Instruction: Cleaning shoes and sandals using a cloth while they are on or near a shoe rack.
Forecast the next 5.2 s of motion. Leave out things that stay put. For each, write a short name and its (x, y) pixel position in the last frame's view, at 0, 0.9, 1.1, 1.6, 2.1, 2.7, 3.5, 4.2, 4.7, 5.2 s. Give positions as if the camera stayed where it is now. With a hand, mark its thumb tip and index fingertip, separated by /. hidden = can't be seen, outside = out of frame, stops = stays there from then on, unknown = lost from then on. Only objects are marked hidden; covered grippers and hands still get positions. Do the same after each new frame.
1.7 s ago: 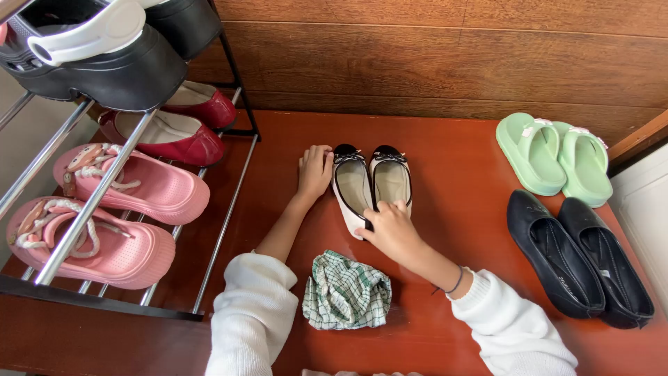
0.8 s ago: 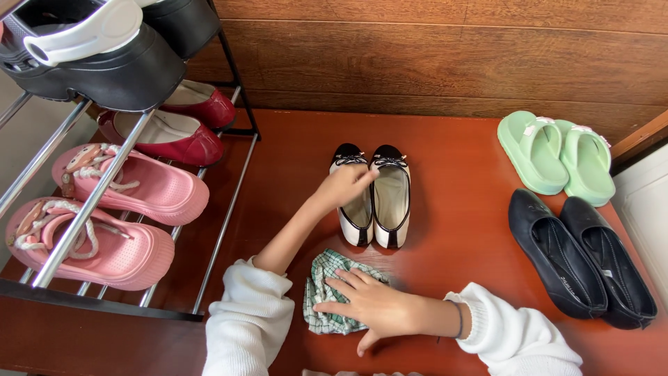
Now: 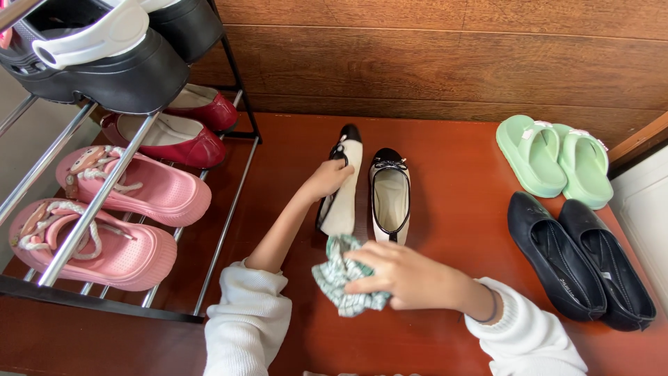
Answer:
cream ballet flat with black toe cap: (341, 184) (365, 149) (369, 156) (380, 196) (367, 175) (378, 199) (339, 156) (338, 158) (365, 189) (341, 160)
green and white checked cloth: (350, 278) (373, 203) (390, 188) (446, 146) (397, 192) (467, 143) (361, 223) (355, 239) (457, 154) (369, 214)
left hand: (351, 168)/(345, 176) (343, 170)/(383, 156) (343, 208)/(387, 163) (396, 224)/(400, 201) (357, 192)/(374, 151) (369, 218)/(392, 182) (319, 167)/(345, 126) (311, 152)/(354, 138) (333, 193)/(380, 143) (317, 166)/(351, 121)
right hand: (388, 290)/(349, 293) (352, 234)/(359, 212) (365, 216)/(379, 191) (427, 159)/(452, 123) (377, 219)/(383, 187) (442, 149)/(469, 126) (349, 251)/(346, 221) (343, 264)/(336, 242) (426, 174)/(456, 146) (353, 243)/(354, 212)

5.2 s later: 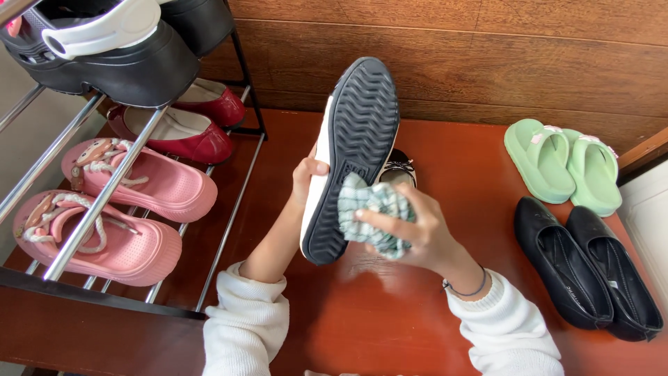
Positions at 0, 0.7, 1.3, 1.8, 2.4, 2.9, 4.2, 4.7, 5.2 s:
cream ballet flat with black toe cap: (350, 161) (363, 179) (372, 166) (356, 157) (358, 172) (357, 172) (347, 162) (331, 157) (373, 176)
green and white checked cloth: (375, 215) (413, 185) (448, 169) (433, 169) (419, 159) (418, 159) (441, 170) (410, 178) (423, 178)
left hand: (325, 166)/(359, 122) (349, 203)/(369, 165) (376, 217)/(380, 193) (365, 182)/(370, 169) (372, 195)/(384, 185) (368, 196)/(386, 187) (393, 198)/(381, 187) (378, 186)/(372, 161) (417, 242)/(387, 217)
right hand: (360, 244)/(362, 212) (389, 197)/(402, 169) (421, 178)/(442, 150) (406, 187)/(422, 154) (393, 178)/(412, 148) (396, 172)/(407, 149) (414, 188)/(438, 154) (378, 214)/(396, 170) (396, 194)/(412, 161)

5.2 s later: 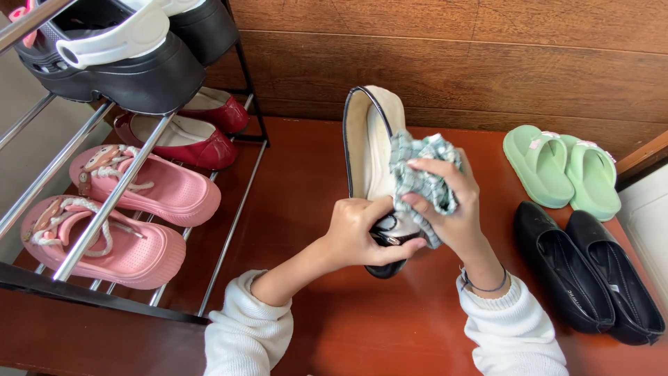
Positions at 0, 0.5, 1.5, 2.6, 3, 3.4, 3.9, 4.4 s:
cream ballet flat with black toe cap: (376, 178) (419, 214) (403, 167) (387, 171) (389, 198) (412, 209) (408, 189) (427, 184)
green and white checked cloth: (425, 180) (496, 138) (435, 212) (384, 215) (457, 164) (494, 131) (486, 138) (491, 133)
left hand: (419, 242)/(390, 218) (409, 289)/(401, 269) (386, 250)/(368, 228) (342, 180)/(374, 166) (356, 205)/(394, 188) (397, 259)/(400, 245) (402, 248)/(390, 239) (437, 276)/(425, 215)
right hand: (398, 195)/(415, 163) (497, 135)/(504, 115) (430, 170)/(396, 155) (357, 241)/(374, 213) (424, 178)/(458, 156) (467, 129)/(503, 115) (426, 169)/(493, 123) (464, 153)/(488, 128)

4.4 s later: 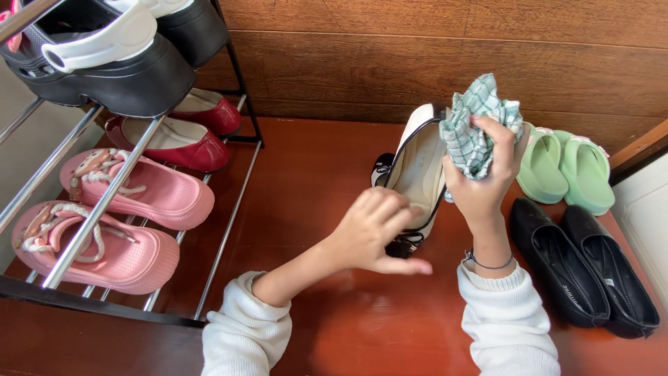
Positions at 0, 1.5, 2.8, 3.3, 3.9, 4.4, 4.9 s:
cream ballet flat with black toe cap: (417, 180) (372, 180) (392, 197) (389, 191) (382, 187) stops
green and white checked cloth: (479, 128) (410, 169) (380, 243) (375, 241) (413, 194) (402, 193) (412, 195)
left hand: (429, 271)/(416, 211) (352, 171)/(393, 167) (397, 193)/(395, 180) (390, 187)/(392, 175) (371, 173)/(383, 158) (366, 170)/(385, 156) (375, 178)/(379, 157)
right hand: (454, 149)/(476, 123) (392, 185)/(406, 160) (384, 263)/(371, 236) (376, 247)/(366, 233) (386, 205)/(418, 160) (380, 191)/(416, 164) (383, 202)/(417, 165)

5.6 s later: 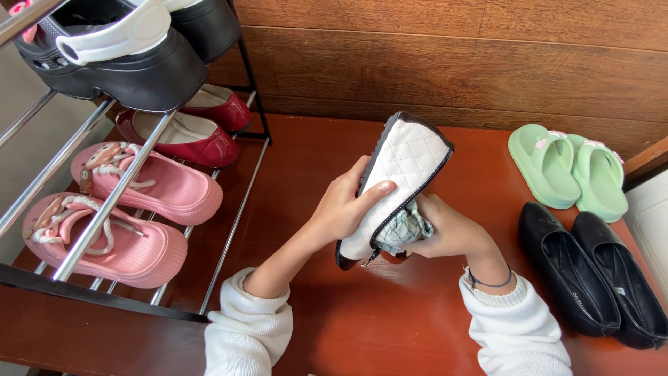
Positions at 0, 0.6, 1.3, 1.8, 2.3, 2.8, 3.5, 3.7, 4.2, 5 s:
cream ballet flat with black toe cap: (395, 188) (393, 190) (393, 180) (379, 183) (380, 188) (385, 204) (332, 166) (337, 171) (358, 191) (386, 243)
green and white checked cloth: (403, 227) (402, 224) (440, 175) (397, 203) (393, 193) (432, 179) (404, 274) (368, 281) (353, 294) (353, 294)
left hand: (392, 185)/(385, 171) (387, 170)/(394, 162) (385, 169)/(389, 153) (364, 152)/(395, 169) (368, 149)/(405, 163) (378, 159)/(411, 171) (306, 113)/(366, 131) (321, 120)/(382, 153) (359, 141)/(397, 166) (389, 283)/(414, 206)
right hand: (396, 245)/(389, 193) (399, 245)/(385, 209) (424, 181)/(429, 157) (379, 225)/(397, 191) (377, 209)/(398, 179) (404, 180)/(450, 165) (410, 292)/(389, 257) (372, 295)/(353, 257) (404, 272)/(398, 253) (459, 260)/(435, 208)

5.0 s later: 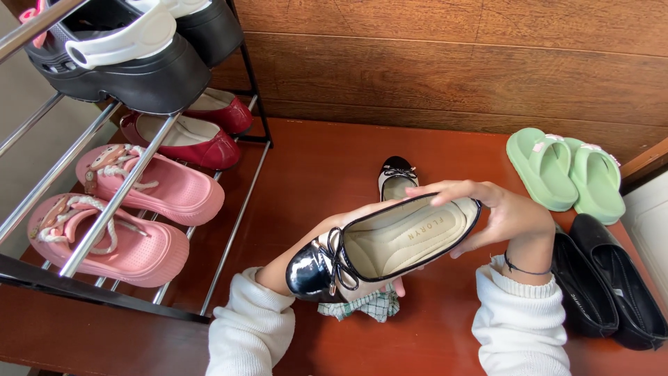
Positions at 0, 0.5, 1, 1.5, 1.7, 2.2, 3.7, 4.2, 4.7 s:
cream ballet flat with black toe cap: (384, 242) (378, 223) (352, 165) (275, 223) (225, 245) (143, 283) (158, 291) stops
cream ballet flat with black toe cap: (398, 186) (398, 186) (398, 186) (398, 186) (398, 186) (398, 186) (398, 186) (383, 205) (384, 199)
green and white checked cloth: (360, 303) (360, 303) (360, 303) (360, 303) (360, 303) (360, 303) (360, 303) (354, 291) (396, 221)
left hand: (387, 281)/(411, 206) (385, 162)/(396, 177) (395, 208)/(397, 190) (395, 203)/(397, 187) (385, 198)/(386, 181) (385, 198)/(384, 182) (391, 225)/(392, 221) (398, 256)/(391, 233) (405, 266)/(409, 243)
right hand: (456, 260)/(432, 209) (436, 235)/(455, 208) (392, 195)/(422, 181) (303, 244)/(327, 232) (254, 261)/(270, 246) (170, 294)/(185, 283) (270, 348)/(260, 288) (379, 335)/(329, 300) (409, 244)/(393, 208)

